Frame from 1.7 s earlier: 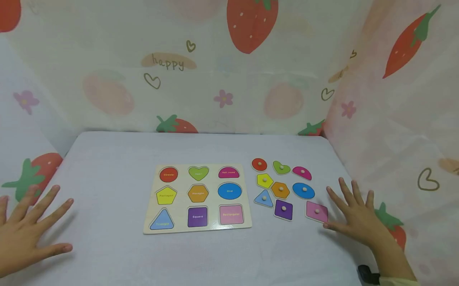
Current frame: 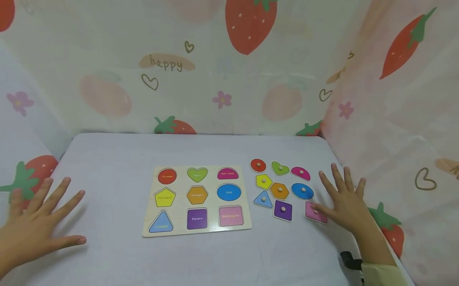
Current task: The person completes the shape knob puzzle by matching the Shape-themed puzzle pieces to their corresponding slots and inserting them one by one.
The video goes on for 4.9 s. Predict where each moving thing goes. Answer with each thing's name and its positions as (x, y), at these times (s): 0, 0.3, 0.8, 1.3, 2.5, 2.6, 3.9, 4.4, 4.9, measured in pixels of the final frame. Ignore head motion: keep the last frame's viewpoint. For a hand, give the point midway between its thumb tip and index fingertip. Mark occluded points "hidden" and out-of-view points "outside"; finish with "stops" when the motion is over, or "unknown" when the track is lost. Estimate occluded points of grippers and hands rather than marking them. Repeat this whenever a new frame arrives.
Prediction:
left hand: (93, 209) (98, 208) (113, 203) (132, 197) (145, 212) (146, 214) (153, 217) stops

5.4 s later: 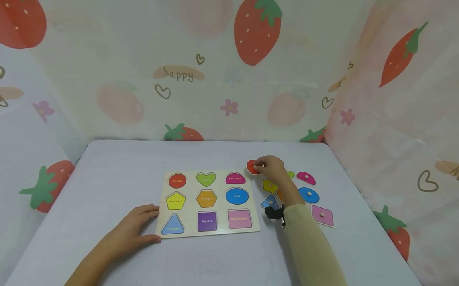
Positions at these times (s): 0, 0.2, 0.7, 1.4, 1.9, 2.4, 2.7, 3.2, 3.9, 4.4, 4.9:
red circle puzzle piece: (254, 168) (249, 168) (231, 167) (200, 168) (185, 172) (180, 179) stops
right hand: (250, 165) (245, 166) (228, 164) (199, 166) (185, 169) (181, 174) (178, 175) (177, 176) (177, 176) (182, 176) (200, 178)

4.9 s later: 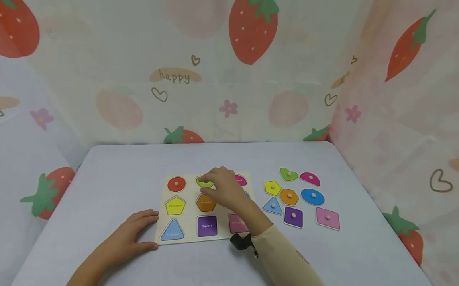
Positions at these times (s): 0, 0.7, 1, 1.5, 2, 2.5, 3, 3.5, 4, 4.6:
green heart puzzle piece: (288, 174) (288, 174) (288, 174) (288, 174) (288, 174) (289, 174) (288, 174) (286, 168) (270, 164) (241, 163)
right hand: (199, 182) (238, 162) (261, 154) (281, 157) (280, 167) (281, 170) (283, 170) (281, 164) (267, 161) (240, 162)

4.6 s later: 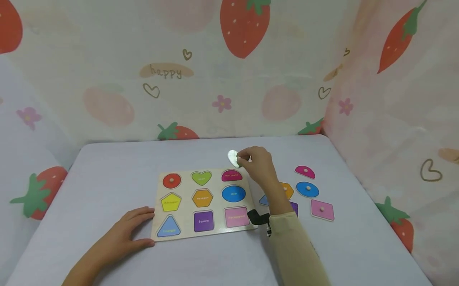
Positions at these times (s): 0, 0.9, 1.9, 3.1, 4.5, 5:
green heart puzzle piece: (235, 159) (200, 172) (199, 178) stops
right hand: (235, 157) (201, 168) (199, 174) (199, 174) (231, 154) (262, 146)

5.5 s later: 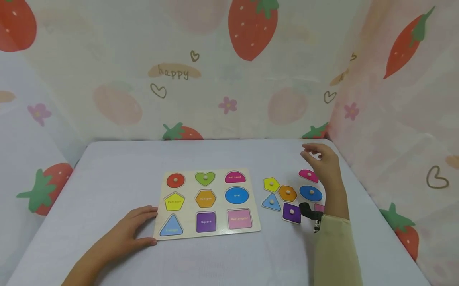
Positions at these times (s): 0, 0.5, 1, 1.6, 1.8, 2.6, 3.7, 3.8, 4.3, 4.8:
magenta semicircle puzzle piece: (308, 176) (308, 176) (308, 175) (308, 174) (307, 171) (298, 162) (269, 163) (267, 163) (250, 169) (236, 174)
right hand: (295, 149) (301, 162) (299, 170) (301, 170) (301, 168) (291, 159) (264, 160) (262, 161) (246, 166) (233, 169)

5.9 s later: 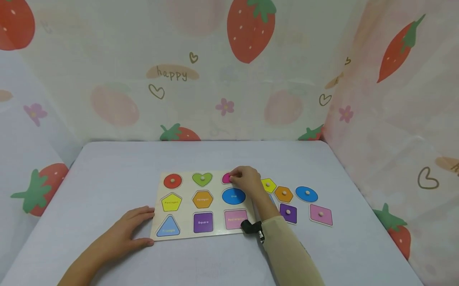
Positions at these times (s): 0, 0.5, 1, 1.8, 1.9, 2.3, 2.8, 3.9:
right hand: (227, 173) (228, 173) (227, 173) (232, 172) (235, 171) (249, 171) (259, 174) (261, 181)

